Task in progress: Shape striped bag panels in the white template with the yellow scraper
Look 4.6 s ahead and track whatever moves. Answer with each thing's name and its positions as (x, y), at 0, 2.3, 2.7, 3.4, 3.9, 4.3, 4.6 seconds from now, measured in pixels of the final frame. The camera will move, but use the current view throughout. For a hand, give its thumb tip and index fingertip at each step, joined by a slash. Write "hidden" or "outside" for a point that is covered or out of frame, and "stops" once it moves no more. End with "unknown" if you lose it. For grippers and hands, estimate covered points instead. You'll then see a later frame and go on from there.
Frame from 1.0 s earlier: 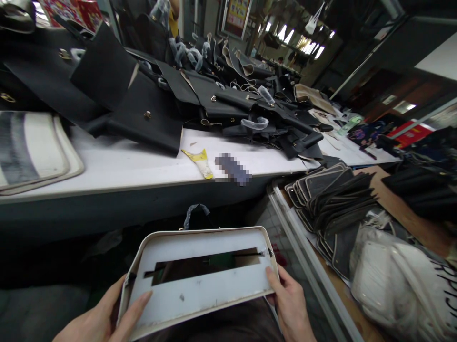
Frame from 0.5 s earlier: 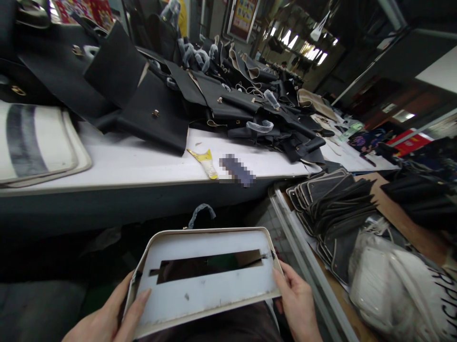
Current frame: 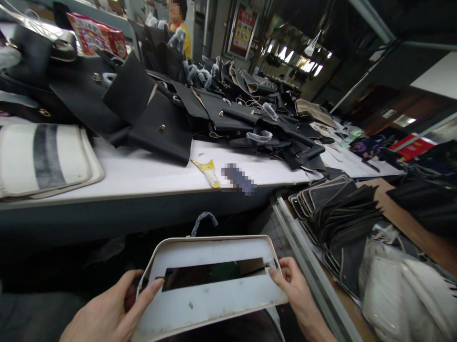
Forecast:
white slotted template with black bag body around it: (213, 283) (183, 248) stops
white bag panel with dark stripe: (47, 157) (47, 157) (53, 156) (52, 152) outside hidden (71, 181)
left hand: (156, 277)/(147, 276) outside (30, 185)/(9, 171) outside/(6, 158) unknown
right hand: (271, 265)/(274, 267) (162, 226)/(163, 218) (108, 206)/(107, 196) (73, 187)/(72, 175) (69, 189)/(66, 179) (38, 171)/(59, 173) outside

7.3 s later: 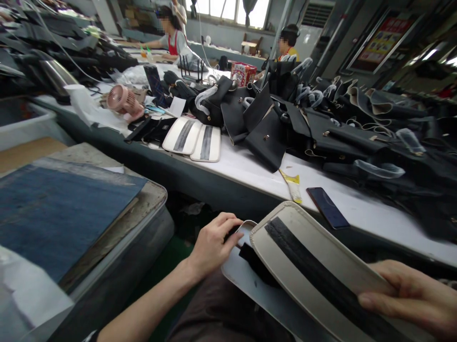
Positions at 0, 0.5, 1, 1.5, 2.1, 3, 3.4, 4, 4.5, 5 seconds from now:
white slotted template with black bag body around it: (257, 276) (257, 273) (239, 272) (229, 263) (223, 258) (220, 256) (219, 255) (221, 252) (218, 256) (218, 251)
white bag panel with dark stripe: hidden hidden (300, 276) (286, 277) (293, 274) (297, 278) (297, 278) (296, 283) (298, 283) (300, 284)
left hand: (240, 233)/(243, 226) (227, 231)/(232, 232) (227, 231)/(239, 230) (226, 231)/(239, 229) (229, 232)/(242, 232) unknown

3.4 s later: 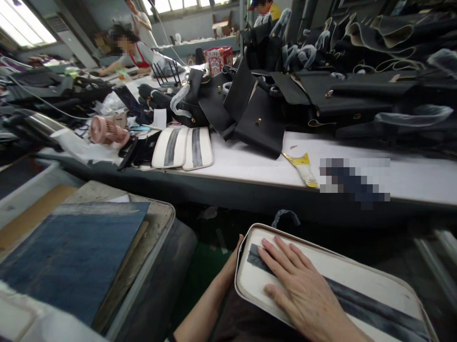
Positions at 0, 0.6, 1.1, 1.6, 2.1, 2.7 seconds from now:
white bag panel with dark stripe: (328, 293) (329, 298) (332, 296) (335, 297) (341, 303) (345, 303)
left hand: (248, 235)/(263, 245) (242, 240)/(262, 248) (243, 243)/(256, 240) (249, 256)/(249, 247) (246, 252)/(242, 266) (253, 252)/(243, 257)

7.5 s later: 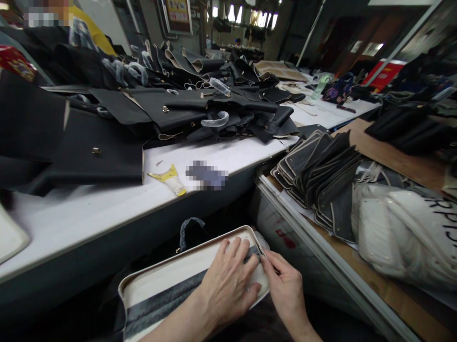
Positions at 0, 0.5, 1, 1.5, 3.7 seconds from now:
white bag panel with dark stripe: (193, 288) (187, 290) (187, 289) (191, 290) (201, 269)
left hand: (261, 287)/(257, 265) (259, 287)/(264, 247) (260, 284)/(262, 251) (262, 285)/(261, 252) (209, 260)/(227, 236)
right hand: (263, 258)/(258, 249) (263, 264)/(257, 250) (262, 265)/(255, 249) (259, 257)/(260, 264) (201, 241)/(204, 240)

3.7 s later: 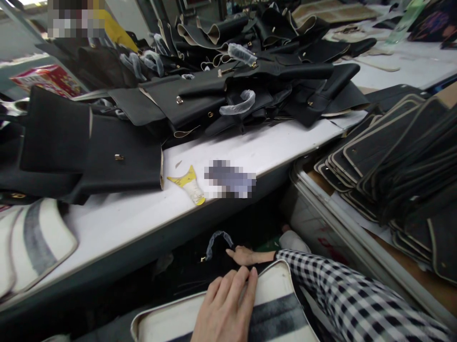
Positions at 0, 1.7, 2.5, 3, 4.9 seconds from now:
white slotted template with black bag body around it: (204, 283) outside outside outside outside
white bag panel with dark stripe: (221, 321) (212, 339) outside outside outside
right hand: (226, 251)/(229, 249) (196, 274)/(217, 278) (169, 297)/(184, 290) (161, 300)/(180, 293) (135, 315)/(166, 323)

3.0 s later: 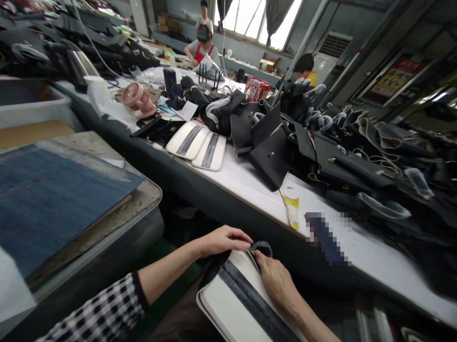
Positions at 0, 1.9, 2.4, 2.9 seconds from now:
white bag panel with dark stripe: (250, 302) (244, 289) (246, 297) (262, 313)
right hand: (258, 252)/(250, 259) (246, 242)/(243, 265) (244, 242)/(242, 261) (248, 252)/(239, 241)

